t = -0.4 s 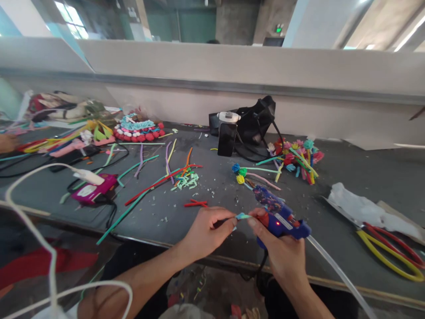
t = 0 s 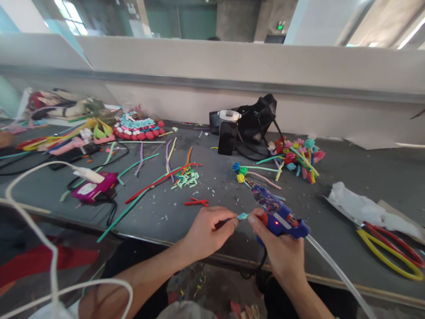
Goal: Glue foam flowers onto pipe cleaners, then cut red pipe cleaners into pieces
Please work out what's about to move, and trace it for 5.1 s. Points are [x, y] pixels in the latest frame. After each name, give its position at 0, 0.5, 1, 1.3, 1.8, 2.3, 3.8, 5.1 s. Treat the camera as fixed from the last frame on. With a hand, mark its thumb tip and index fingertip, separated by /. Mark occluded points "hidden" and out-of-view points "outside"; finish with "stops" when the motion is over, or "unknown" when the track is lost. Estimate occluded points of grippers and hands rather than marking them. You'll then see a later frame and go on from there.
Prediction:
blue hot glue gun: [280, 216] [287, 216] [287, 214] [282, 214] [266, 212] [282, 217] [262, 222] [270, 214]
light blue pipe cleaner with mint flower tip: [236, 218] [182, 172] [189, 176] [191, 177] [226, 208] [216, 201] [217, 200] [219, 207]
small mint green petal piece: hidden hidden hidden hidden hidden [229, 205] [224, 204] [235, 213]
left hand: [240, 221]/[243, 228] [189, 177]/[189, 180] [193, 182]/[190, 185] [197, 180]/[190, 188] [240, 220]/[235, 222] [227, 208]/[223, 213] [222, 205]/[210, 214] [235, 214]/[229, 221]
right hand: [251, 215]/[253, 215] [260, 213]/[264, 213] [260, 214]/[264, 214] [257, 212]/[261, 214] [242, 215]/[246, 213] [258, 215]/[258, 217] [244, 226]/[249, 232] [246, 217]/[248, 214]

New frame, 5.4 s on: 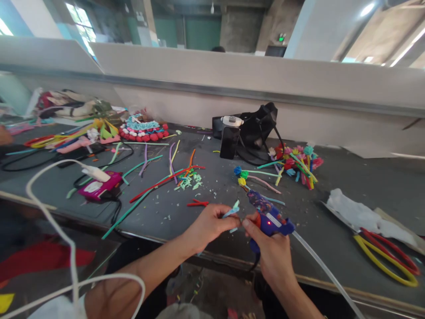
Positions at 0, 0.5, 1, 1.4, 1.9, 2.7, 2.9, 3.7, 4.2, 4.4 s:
blue hot glue gun: [270, 217] [274, 218] [282, 217] [279, 217] [278, 217] [277, 217] [276, 217] [281, 218] [270, 221] [267, 224]
light blue pipe cleaner with mint flower tip: [228, 214] [229, 214] [238, 215] [238, 217] [239, 219] [239, 219] [239, 218] [229, 207] [224, 200] [223, 199]
small mint green petal piece: [240, 216] [242, 219] [248, 217] [246, 216] hidden hidden hidden hidden hidden hidden
left hand: [243, 223]/[238, 229] [243, 224]/[235, 228] [242, 215]/[238, 224] [242, 216]/[241, 227] [242, 218]/[242, 229] [242, 218]/[241, 229] [243, 217]/[241, 228] [232, 204]/[232, 213] [226, 200]/[226, 206] [224, 198]/[224, 204]
right hand: [245, 219]/[248, 220] [249, 217]/[253, 219] [255, 217]/[261, 218] [252, 216]/[258, 217] [252, 215]/[256, 216] [252, 215]/[255, 216] [252, 215]/[255, 217] [256, 217]/[258, 217] [251, 223]/[253, 223] [248, 227]/[253, 227]

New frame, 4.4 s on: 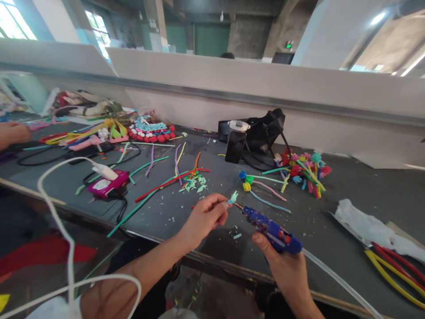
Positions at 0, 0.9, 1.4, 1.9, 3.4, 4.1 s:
blue hot glue gun: [273, 231] [272, 230] [274, 229] [295, 224] stops
light blue pipe cleaner with mint flower tip: [228, 203] [229, 204] [229, 204] [205, 180] [235, 216] [243, 216]
small mint green petal piece: hidden hidden hidden hidden [252, 224] [261, 223]
left hand: [230, 202]/[230, 208] [232, 203]/[230, 209] [231, 203]/[229, 210] [209, 180]/[206, 186] [250, 229]/[244, 229] [249, 217]/[249, 225]
right hand: [253, 234]/[259, 234] [254, 230]/[258, 234] [257, 229]/[260, 234] [286, 223]/[281, 238] [271, 221]/[277, 220] [269, 220]/[276, 222]

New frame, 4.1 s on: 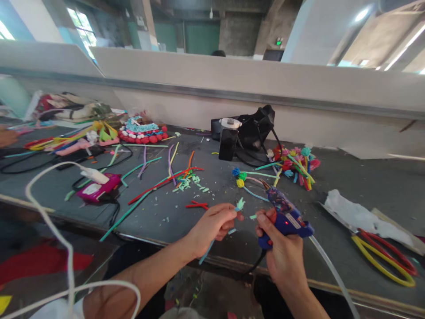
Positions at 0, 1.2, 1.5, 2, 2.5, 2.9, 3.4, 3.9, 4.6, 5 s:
blue hot glue gun: [287, 217] [284, 217] [283, 217] [283, 220] [292, 219] [289, 220] [289, 221] [286, 220] [292, 216] [274, 222]
light blue pipe cleaner with mint flower tip: [234, 212] [242, 218] [242, 218] [243, 219] [234, 209] [226, 204] [194, 181] [200, 181] [225, 211] [228, 213]
left hand: [240, 212]/[241, 220] [246, 219]/[247, 232] [247, 219]/[247, 232] [247, 220]/[248, 233] [238, 209]/[240, 220] [229, 203]/[231, 214] [197, 188]/[197, 188] [206, 188]/[204, 190] [243, 223]/[231, 224] [244, 221]/[236, 223]
right hand: [259, 215]/[266, 215] [256, 215]/[261, 219] [255, 215]/[260, 220] [255, 215]/[259, 222] [266, 212]/[266, 211] [264, 215]/[267, 216] [263, 218]/[266, 219] [261, 217]/[266, 218] [262, 212]/[270, 213] [247, 220]/[252, 220]

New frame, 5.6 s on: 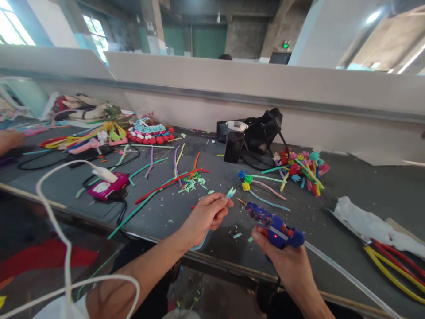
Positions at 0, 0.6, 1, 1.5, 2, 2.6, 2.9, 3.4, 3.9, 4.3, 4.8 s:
blue hot glue gun: [276, 227] [273, 230] [273, 230] [272, 230] [272, 230] [273, 229] [275, 228] [297, 225] [294, 231] stops
light blue pipe cleaner with mint flower tip: [226, 199] [228, 202] [229, 202] [229, 202] [229, 203] [229, 203] [229, 203] [236, 211] [251, 228] stops
small mint green petal piece: [250, 239] [252, 245] [255, 248] [256, 251] [258, 251] [259, 251] [260, 250] [264, 230] [259, 228] hidden hidden
left hand: [230, 199]/[232, 207] [231, 201]/[233, 210] [232, 201]/[234, 210] [232, 201]/[234, 211] [232, 202]/[233, 211] [232, 202]/[233, 212] [232, 202]/[233, 213] [239, 210]/[239, 220] [256, 227]/[255, 238] [258, 229]/[255, 239] [259, 229]/[256, 238]
right hand: [255, 231]/[258, 230] [253, 234]/[257, 232] [255, 234]/[258, 235] [255, 233]/[258, 241] [255, 234]/[259, 240] [256, 232]/[261, 242] [257, 232]/[261, 239] [268, 222]/[272, 224] [264, 222]/[271, 225] [264, 219]/[270, 222] [263, 218]/[273, 224]

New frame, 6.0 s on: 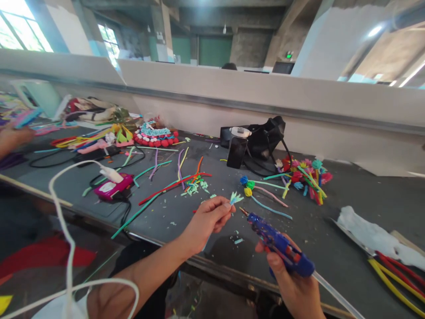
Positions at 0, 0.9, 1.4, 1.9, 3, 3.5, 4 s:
blue hot glue gun: [281, 245] [279, 244] [280, 242] [280, 241] [308, 241] [302, 236] [285, 234]
light blue pipe cleaner with mint flower tip: [230, 205] [234, 210] [235, 210] [234, 210] [207, 182] [216, 188] [240, 218]
left hand: [233, 204]/[233, 213] [237, 209]/[237, 216] [237, 209]/[237, 217] [237, 210]/[237, 217] [206, 192]/[208, 192] [225, 195]/[222, 197] [263, 235]/[252, 228]
right hand: [266, 252]/[264, 247] [265, 248]/[267, 254] [264, 249]/[265, 249] [265, 247]/[267, 250] [300, 238]/[286, 240] [273, 232]/[273, 232] [257, 232]/[258, 232]

